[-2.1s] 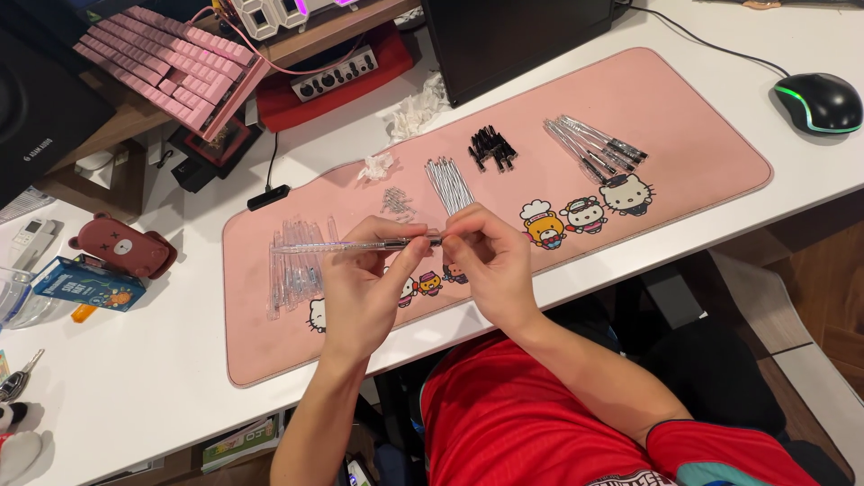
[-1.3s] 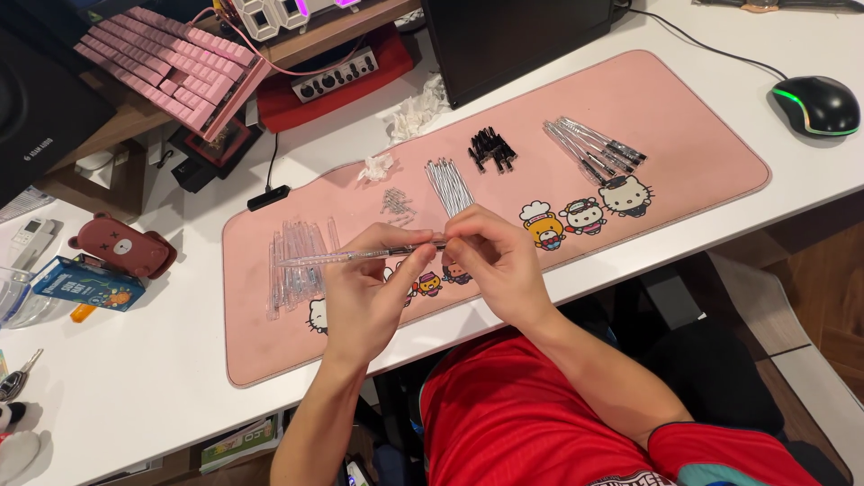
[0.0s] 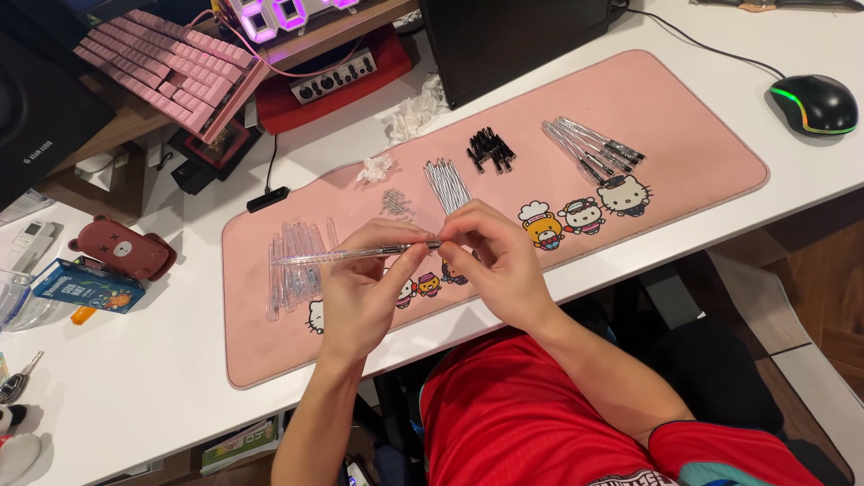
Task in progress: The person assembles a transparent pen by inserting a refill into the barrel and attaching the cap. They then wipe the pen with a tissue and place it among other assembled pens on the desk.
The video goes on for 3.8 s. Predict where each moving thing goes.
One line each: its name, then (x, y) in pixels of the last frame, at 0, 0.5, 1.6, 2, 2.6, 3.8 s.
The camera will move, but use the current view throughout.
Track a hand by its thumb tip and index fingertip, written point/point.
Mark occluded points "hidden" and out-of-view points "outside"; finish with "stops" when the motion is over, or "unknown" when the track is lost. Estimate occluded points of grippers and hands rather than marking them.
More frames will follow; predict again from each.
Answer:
left hand: (427, 247)/(425, 236) (427, 252)/(425, 239) (429, 252)/(427, 237) (422, 239)/(422, 232) (436, 252)/(433, 242) (440, 268)/(432, 254)

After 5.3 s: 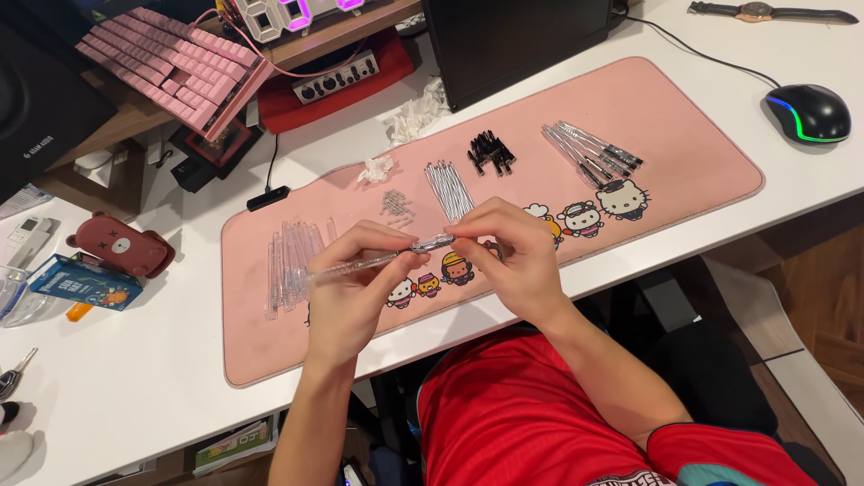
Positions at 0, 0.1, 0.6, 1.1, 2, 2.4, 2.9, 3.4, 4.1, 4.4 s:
black pen cap piece: (427, 246) (426, 247) (429, 242) (428, 242) (428, 243) (426, 243) (429, 250) (431, 255) (431, 261) (433, 263)
left hand: (418, 257)/(410, 248) (418, 256)/(412, 246) (404, 251)/(416, 236) (404, 252)/(410, 234) (408, 253)/(411, 234) (398, 249)/(406, 236) (410, 257)/(416, 241) (410, 264)/(419, 249) (406, 269)/(414, 253) (406, 273)/(417, 259)
right hand: (452, 240)/(449, 230) (451, 243)/(448, 233) (461, 236)/(455, 225) (460, 237)/(457, 227) (462, 236)/(455, 228) (454, 243)/(451, 226) (456, 245)/(452, 242) (458, 247)/(451, 245) (459, 253)/(453, 264) (463, 252)/(450, 273)

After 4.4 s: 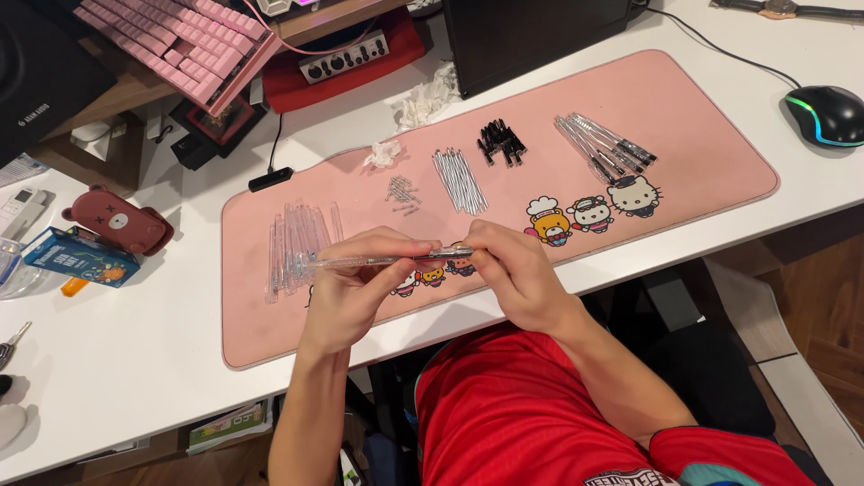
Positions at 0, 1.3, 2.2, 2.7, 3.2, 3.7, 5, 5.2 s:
clear pen barrel: (387, 259) (424, 295) (395, 281) (347, 259) (311, 168) (353, 170) stops
black pen cap piece: (444, 252) (471, 275) (452, 259) (476, 228) (411, 201) (404, 236) stops
left hand: (417, 262)/(428, 248) (446, 293)/(454, 279) (433, 281)/(434, 254) (372, 254)/(376, 230) (320, 163)/(320, 151) (366, 169)/(359, 157) (369, 174)/(372, 165) (365, 175)/(368, 166)
right hand: (476, 243)/(461, 263) (505, 258)/(478, 276) (485, 242)/(473, 249) (511, 211)/(495, 219) (429, 201)/(424, 195) (408, 232)/(403, 203) (461, 148)/(466, 152) (475, 167)/(478, 171)

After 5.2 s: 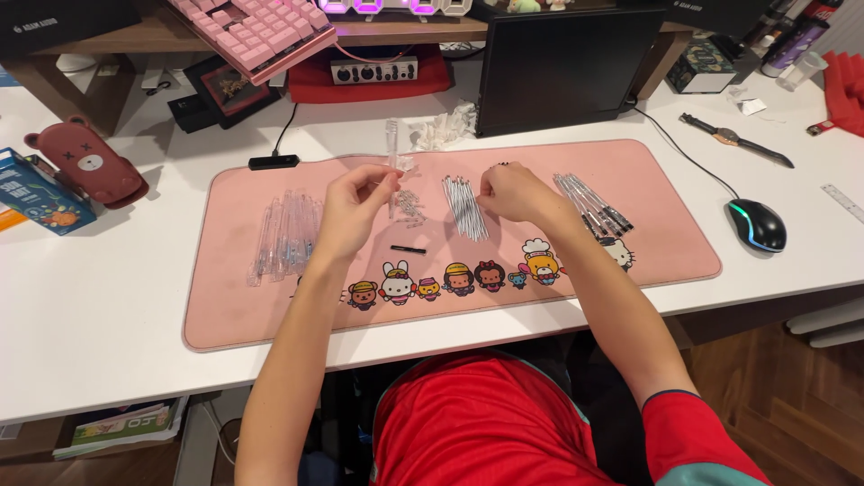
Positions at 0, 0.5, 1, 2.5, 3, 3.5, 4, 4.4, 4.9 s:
clear pen barrel: (391, 167) (393, 169) (394, 169) (425, 203) (423, 208) (425, 208) (425, 203) stops
thin white pen refill: hidden hidden hidden (495, 129) (493, 139) (486, 142) (464, 156) (439, 181) (430, 192)
left hand: (398, 179)/(401, 172) (398, 180)/(401, 173) (398, 180)/(402, 174) (426, 210)/(428, 203) (427, 213)/(427, 207) (428, 216)/(429, 208) (427, 210)/(428, 205) stops
right hand: (485, 199)/(486, 203) (483, 200)/(489, 210) (480, 204)/(486, 209) (493, 130)/(494, 119) (506, 128)/(525, 101) (498, 131)/(519, 104) (482, 137)/(494, 118) (463, 148)/(465, 139) (453, 157)/(448, 154)

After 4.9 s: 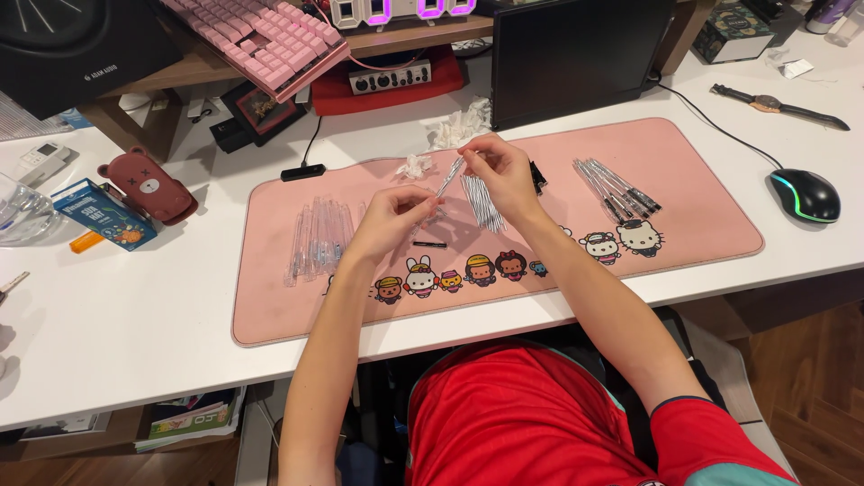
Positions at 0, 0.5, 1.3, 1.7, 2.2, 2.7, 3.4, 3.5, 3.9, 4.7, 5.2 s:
clear pen barrel: (439, 193) (411, 189) (383, 167) (400, 175) (384, 183) (383, 188) (441, 207) stops
black pen cap piece: (429, 243) (429, 243) (429, 243) (437, 191) (433, 187) (433, 186) (475, 156) (475, 157) (476, 158) (476, 159) (468, 165)
thin white pen refill: (443, 188) (411, 189) (385, 175) (400, 181) (385, 188) (384, 192) (438, 211) stops
left hand: (439, 203)/(443, 199) (425, 188)/(427, 181) (398, 171)/(394, 168) (421, 182)/(421, 185) (418, 183)/(417, 184) (421, 185)/(421, 189) (440, 201)/(449, 204) (441, 205)/(451, 209) stops
right hand: (464, 152)/(458, 150) (452, 167)/(448, 153) (439, 234)/(448, 231) (450, 195)/(454, 191) (445, 193)/(445, 185) (443, 186)/(441, 179) (489, 141)/(486, 132) (487, 142)/(485, 130) (486, 142)/(483, 132) (487, 142)/(485, 131) (477, 149)/(475, 139)

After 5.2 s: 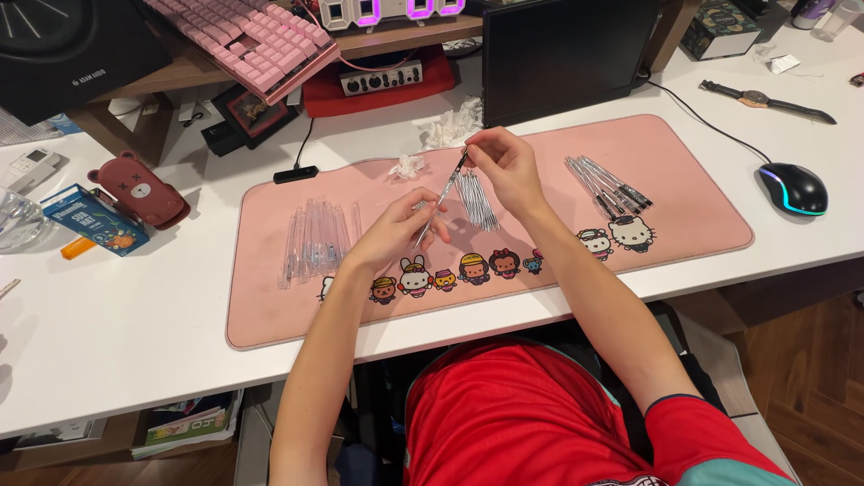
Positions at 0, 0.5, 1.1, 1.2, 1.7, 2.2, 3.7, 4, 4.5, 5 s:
clear pen barrel: (435, 208) (429, 211) (427, 214) (428, 205) (441, 199) (439, 203) (399, 162) (399, 198) (429, 183) (437, 151)
black pen cap piece: (459, 165) (447, 177) (442, 179) (439, 174) (448, 163) (442, 172) (438, 163) (401, 224) (405, 201) (407, 156)
thin white pen refill: (432, 213) (427, 216) (424, 220) (426, 211) (440, 205) (439, 209) (394, 162) (399, 192) (433, 178) (444, 149)
left hand: (437, 205)/(448, 209) (430, 202)/(444, 205) (429, 198)/(443, 201) (428, 196)/(441, 196) (439, 206)/(458, 207) (440, 207)/(454, 215) (389, 168)/(400, 161) (389, 173)/(411, 168) (381, 169)/(424, 183) (377, 164)/(401, 159)
right hand: (468, 149)/(466, 139) (456, 161)/(454, 154) (451, 165)/(446, 156) (450, 163)/(441, 149) (454, 167)/(449, 138) (441, 182)/(443, 152) (452, 166)/(452, 160) (445, 167)/(431, 160) (454, 163)/(450, 162) (472, 147)/(469, 147)

